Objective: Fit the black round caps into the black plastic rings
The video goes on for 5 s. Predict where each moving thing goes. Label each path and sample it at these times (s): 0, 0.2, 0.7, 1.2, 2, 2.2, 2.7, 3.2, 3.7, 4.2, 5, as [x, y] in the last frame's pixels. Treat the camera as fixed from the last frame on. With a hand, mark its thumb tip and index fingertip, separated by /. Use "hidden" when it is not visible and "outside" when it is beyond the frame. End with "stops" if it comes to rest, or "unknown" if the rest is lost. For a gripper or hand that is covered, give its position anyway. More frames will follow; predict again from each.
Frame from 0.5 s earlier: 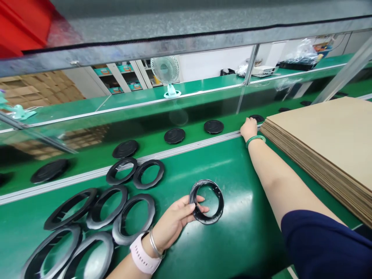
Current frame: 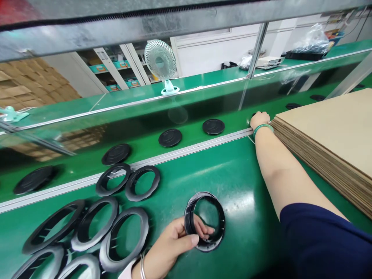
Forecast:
black plastic ring: [205, 222] [207, 219] [201, 213] [188, 202] [189, 201] [189, 201] [190, 201] [191, 202] [192, 203] [193, 202] [193, 209]
black round cap: [256, 119] [251, 118] [243, 121] [188, 207] [190, 204] [188, 206] [188, 207] [190, 206] [192, 203] [192, 203] [192, 210]
left hand: [200, 238]/[203, 235] [204, 243]/[205, 229] [203, 233]/[198, 222] [196, 223]/[183, 203] stops
right hand: [256, 115]/[256, 115] [248, 116]/[249, 117] [240, 118]/[240, 120] [192, 198]/[189, 201] [192, 207]/[189, 206] [194, 210]/[189, 208] [191, 208]/[189, 206] [193, 207]/[191, 207] [196, 202]/[187, 196] [197, 186]/[194, 182] [193, 194]/[200, 192]

